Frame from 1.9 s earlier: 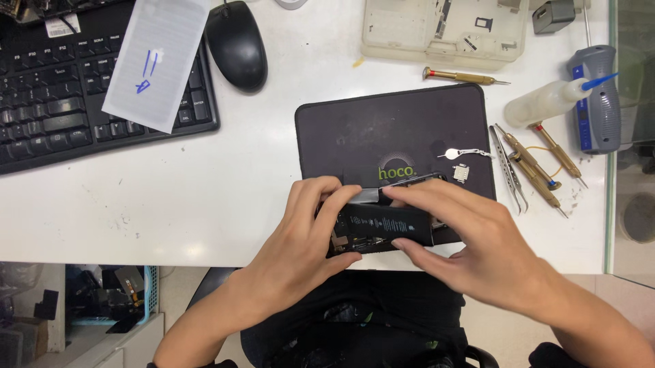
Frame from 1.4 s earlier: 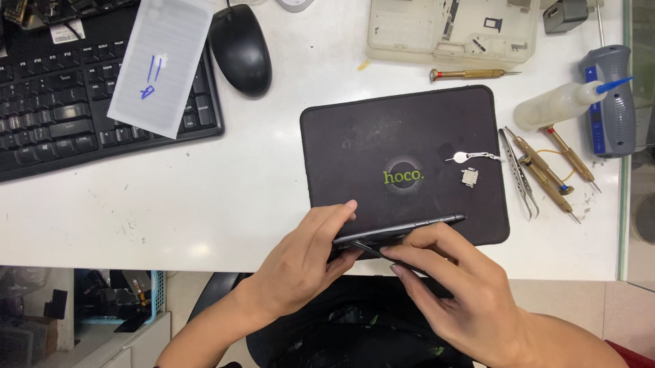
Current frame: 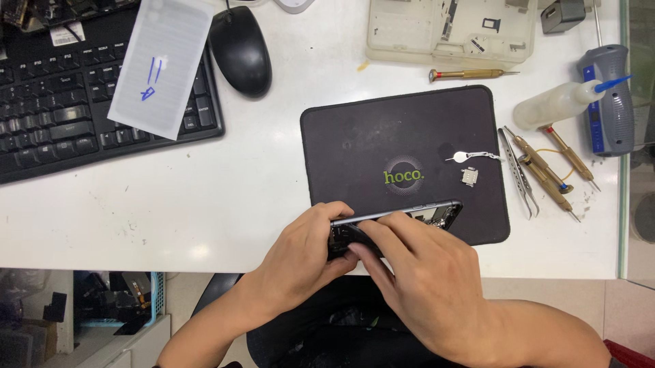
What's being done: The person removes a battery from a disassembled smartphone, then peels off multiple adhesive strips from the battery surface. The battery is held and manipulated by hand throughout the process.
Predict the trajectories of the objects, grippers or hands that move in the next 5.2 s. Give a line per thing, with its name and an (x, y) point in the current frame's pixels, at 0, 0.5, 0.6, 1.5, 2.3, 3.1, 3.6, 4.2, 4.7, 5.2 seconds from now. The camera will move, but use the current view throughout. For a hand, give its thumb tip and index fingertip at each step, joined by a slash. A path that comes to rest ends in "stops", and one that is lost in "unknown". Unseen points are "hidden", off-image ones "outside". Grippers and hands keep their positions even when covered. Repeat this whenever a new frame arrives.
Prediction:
opened smartphone chassis: (395, 225) (395, 213) (395, 211) (394, 203) (393, 204) (394, 203) (395, 203) (386, 218) stops
black phone battery: (381, 248) (381, 240) (382, 238) (391, 234) (393, 239) (393, 240) (388, 234) (394, 225) (397, 222) (398, 220)
left hand: (358, 259)/(349, 212) (363, 249)/(350, 213) (364, 248)/(348, 212) (359, 246)/(348, 217) (359, 244)/(346, 221) (358, 243)/(346, 224) (361, 245)/(351, 214) (355, 240)/(354, 220) (353, 241)/(348, 226) (354, 242)/(345, 226)
right hand: (356, 247)/(364, 224) (354, 236)/(363, 224) (356, 238)/(360, 224) (366, 237)/(364, 223) (372, 244)/(366, 229) (372, 243)/(366, 230) (360, 237)/(368, 223) (365, 229)/(371, 211) (372, 229)/(369, 210) (373, 227)/(372, 208)

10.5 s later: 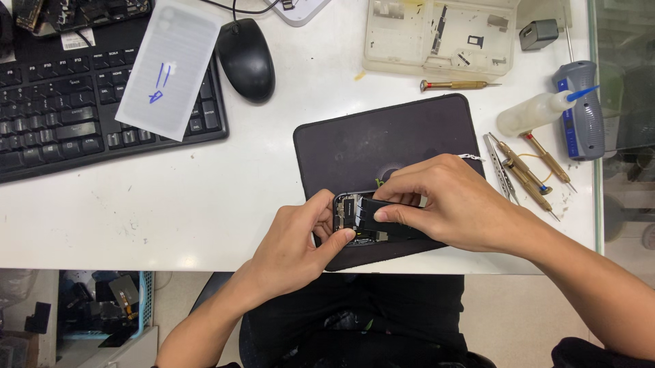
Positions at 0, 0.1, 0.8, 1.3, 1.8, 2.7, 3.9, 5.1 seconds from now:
opened smartphone chassis: (389, 214) (389, 214) (389, 214) (390, 214) (391, 214) (389, 215) (378, 203) (405, 218)
black phone battery: (404, 219) (404, 219) (406, 217) (408, 219) (409, 218) (410, 220) (416, 218) (455, 321)
left hand: (354, 233)/(338, 231) (352, 233)/(338, 232) (353, 232)/(338, 230) (353, 231)/(340, 230) (353, 232)/(342, 231) (351, 232)/(339, 231) (348, 222)/(329, 223) (391, 349)/(407, 354)
right hand: (378, 217)/(373, 203) (378, 217)/(373, 203) (376, 219)/(380, 206) (380, 216)/(373, 201) (379, 218)/(377, 202) (379, 220)/(378, 204) (400, 221)/(393, 205) (462, 356)/(440, 333)

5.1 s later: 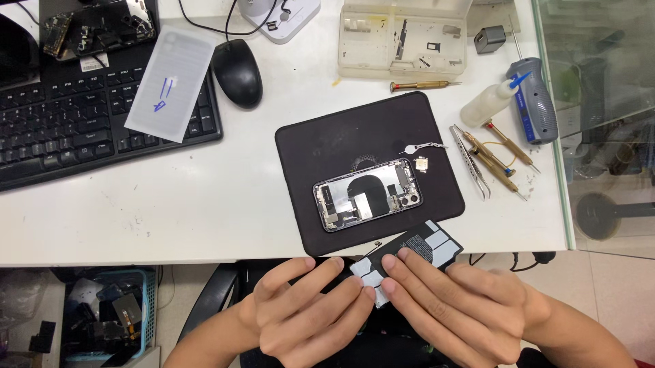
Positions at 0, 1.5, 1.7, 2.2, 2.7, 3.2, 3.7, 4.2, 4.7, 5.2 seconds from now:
black phone battery: (406, 262) (383, 242) (389, 245) (393, 259) (395, 261) (399, 258) (399, 243) (399, 242) (404, 242) (395, 252)
left hand: (356, 292)/(367, 292) (357, 279)/(356, 271) (362, 279)/(362, 272) (360, 281)/(354, 268) (359, 270)/(351, 259) (353, 273)/(352, 243) (345, 257)/(346, 220) (348, 258)/(349, 258) (353, 257)/(355, 253) (356, 264)/(349, 245)
right hand: (413, 289)/(393, 272) (397, 243)/(398, 240) (396, 251)/(397, 244) (408, 257)/(405, 249) (400, 271)/(398, 250) (406, 261)/(394, 241) (404, 243)/(393, 233) (405, 242)/(393, 232) (407, 241)/(394, 228) (396, 256)/(385, 239)

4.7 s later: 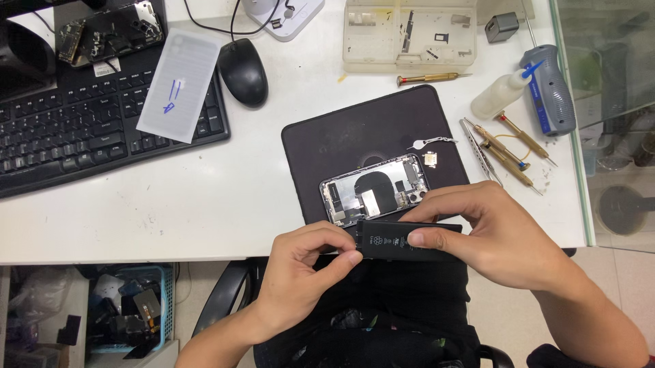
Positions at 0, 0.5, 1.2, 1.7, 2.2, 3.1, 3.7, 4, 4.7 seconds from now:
black phone battery: (408, 241) (398, 252) (402, 243) (360, 209) (346, 219) (348, 220) (354, 228) (359, 228) (364, 229)
left hand: (356, 257)/(358, 253) (358, 264)/(352, 245) (355, 299)/(358, 226) (362, 221)/(359, 210) (356, 231)/(345, 220) (356, 233)/(347, 226) (361, 238)/(356, 226) (367, 242)/(359, 231) (371, 241)/(355, 236)
right hand: (411, 241)/(398, 227) (398, 256)/(387, 238) (417, 254)/(409, 246) (395, 218)/(400, 207) (376, 231)/(379, 217) (373, 233)/(383, 227) (413, 220)/(417, 205) (385, 226)/(386, 214) (379, 227)/(391, 223)

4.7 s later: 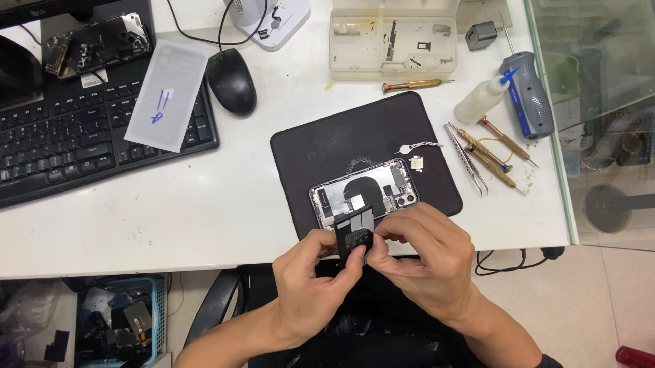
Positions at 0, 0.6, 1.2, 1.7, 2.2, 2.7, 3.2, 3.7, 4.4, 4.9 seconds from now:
right hand: (370, 235)/(382, 231) (381, 241)/(384, 232) (374, 227)/(380, 222) (379, 241)/(386, 238) (374, 233)/(373, 222) (371, 225)/(379, 224) (379, 236)/(381, 226) (379, 241)/(380, 226) (374, 245)/(378, 229) (383, 233)/(387, 226)

